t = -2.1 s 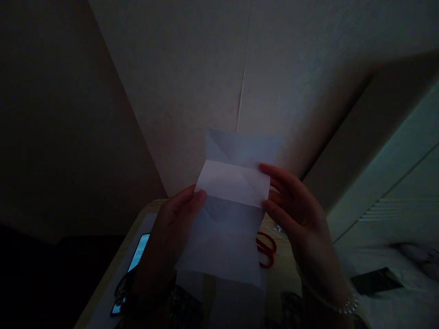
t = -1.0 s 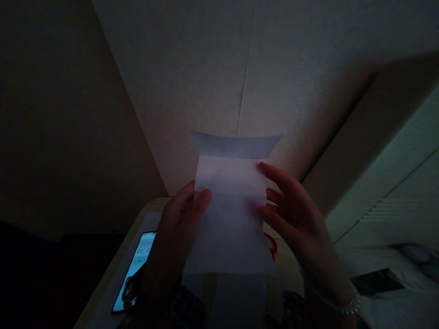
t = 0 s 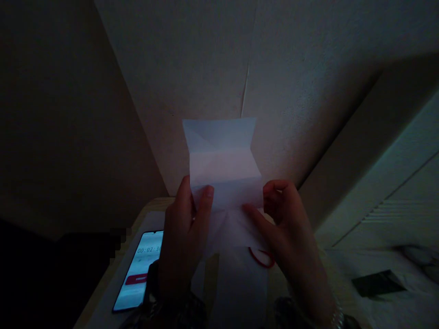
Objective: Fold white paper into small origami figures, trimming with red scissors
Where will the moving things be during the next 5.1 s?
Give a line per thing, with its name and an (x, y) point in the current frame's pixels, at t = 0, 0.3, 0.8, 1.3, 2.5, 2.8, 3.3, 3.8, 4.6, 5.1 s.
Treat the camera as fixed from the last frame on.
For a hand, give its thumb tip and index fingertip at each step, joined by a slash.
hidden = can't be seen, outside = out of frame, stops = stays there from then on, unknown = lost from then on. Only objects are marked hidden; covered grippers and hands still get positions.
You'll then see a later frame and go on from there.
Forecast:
creased white paper: (224, 185) (224, 191) (230, 193) (225, 182) (230, 180) (227, 180) (224, 180) (227, 180) (236, 185) (217, 174)
left hand: (211, 185)/(209, 182) (207, 181)/(191, 179) (224, 199)/(226, 186) (224, 197)/(226, 186) (229, 200)/(234, 193) (223, 198)/(225, 184) (224, 201)/(229, 189) (224, 199)/(230, 188) (214, 189)/(195, 170) (217, 188)/(215, 162)
right hand: (247, 203)/(263, 193) (250, 202)/(267, 196) (253, 197)/(256, 194) (251, 199)/(271, 178) (248, 204)/(245, 203) (251, 201)/(250, 201) (251, 202)/(247, 204) (258, 200)/(256, 192) (267, 193)/(271, 186) (243, 215)/(222, 201)

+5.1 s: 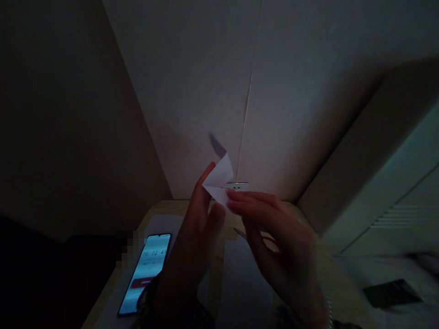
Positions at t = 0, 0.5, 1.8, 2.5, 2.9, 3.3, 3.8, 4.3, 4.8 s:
creased white paper: (221, 179) hidden (236, 179) (236, 184) (239, 172) (240, 182) (236, 181) (242, 177) (244, 171)
right hand: (247, 220)/(226, 206) (250, 218)/(251, 183) (257, 204)/(263, 197) (255, 204)/(264, 195) (253, 208)/(263, 194) (260, 203)/(260, 193) (257, 203)/(266, 196) (272, 199)/(269, 202) (268, 201)/(271, 201)

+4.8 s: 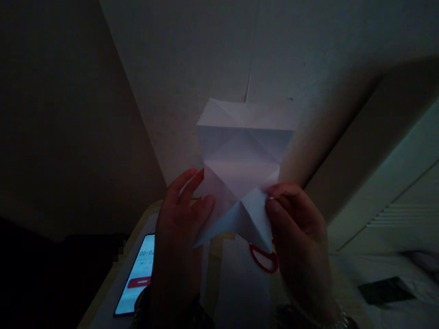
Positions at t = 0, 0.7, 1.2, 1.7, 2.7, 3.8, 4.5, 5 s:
creased white paper: (241, 170) (243, 166) (222, 182) (266, 183) outside (241, 206) (241, 205) (245, 224)
left hand: (214, 189)/(198, 172) (212, 190)/(203, 183) (216, 197)/(217, 194) (260, 229)/(272, 218) (271, 264)/(253, 255) (232, 202)/(227, 194) (227, 204)/(229, 207) (239, 216)/(244, 222)
right hand: (266, 200)/(269, 200) (259, 202)/(264, 191) (254, 200)/(306, 154) unknown

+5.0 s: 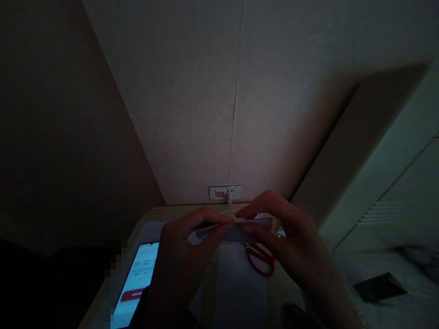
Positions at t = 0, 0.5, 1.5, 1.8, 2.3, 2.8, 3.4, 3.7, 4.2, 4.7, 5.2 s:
creased white paper: (235, 229) (231, 237) (216, 222) (222, 213) (225, 203) (225, 221) (223, 228) (226, 223) (224, 238) (226, 243) (233, 248)
left hand: (230, 222)/(234, 227) (215, 217)/(221, 224) (195, 200)/(181, 206) (199, 214)/(199, 204) (198, 214)/(198, 200) (190, 213)/(195, 218) (217, 229)/(222, 215) (213, 224)/(219, 220) (215, 223)/(218, 227) (230, 229)/(233, 236) (206, 229)/(209, 236)
right hand: (239, 221)/(240, 222) (248, 217)/(247, 226) (245, 214)/(254, 198) (245, 212)/(246, 205) (246, 218)/(247, 196) (250, 217)/(246, 204) (246, 222)/(242, 210) (246, 217)/(242, 215) (246, 220)/(242, 222) (237, 225)/(241, 235) (252, 224)/(255, 235)

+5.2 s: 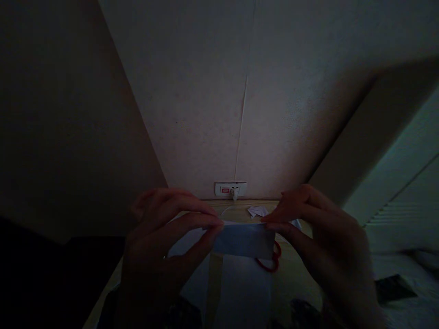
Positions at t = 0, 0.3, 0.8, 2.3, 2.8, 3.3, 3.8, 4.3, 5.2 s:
creased white paper: (244, 239) (248, 218) (241, 211) (223, 209) (216, 218) (223, 218) (242, 203) (234, 200) (231, 204)
left hand: (217, 221)/(220, 228) (165, 204)/(175, 210) (201, 213)/(214, 206) (206, 203)/(206, 192) (196, 195)/(196, 198) unknown
right hand: (262, 217)/(266, 228) (281, 206)/(282, 218) (272, 218)/(271, 227) (240, 212)/(236, 220) (241, 219)/(243, 225) (248, 220)/(251, 229) (269, 202)/(270, 204) (262, 201)/(263, 209) (258, 201)/(253, 212)

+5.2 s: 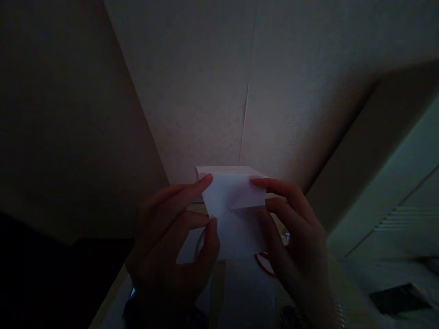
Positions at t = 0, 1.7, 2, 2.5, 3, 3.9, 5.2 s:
creased white paper: (233, 210) (233, 202) (232, 200) (232, 207) (236, 211) (230, 216) (229, 239)
left hand: (210, 217)/(212, 231) (201, 208)/(205, 207) (201, 209)/(203, 209) (199, 210)/(205, 220) (205, 222)/(212, 223) (206, 210)/(212, 215) (222, 215)/(228, 207)
right hand: (260, 208)/(255, 218) (257, 204)/(249, 208) (262, 203)/(262, 208) (264, 209)/(264, 215) (263, 215)/(262, 223) (259, 221)/(255, 219) (243, 216)/(239, 217)

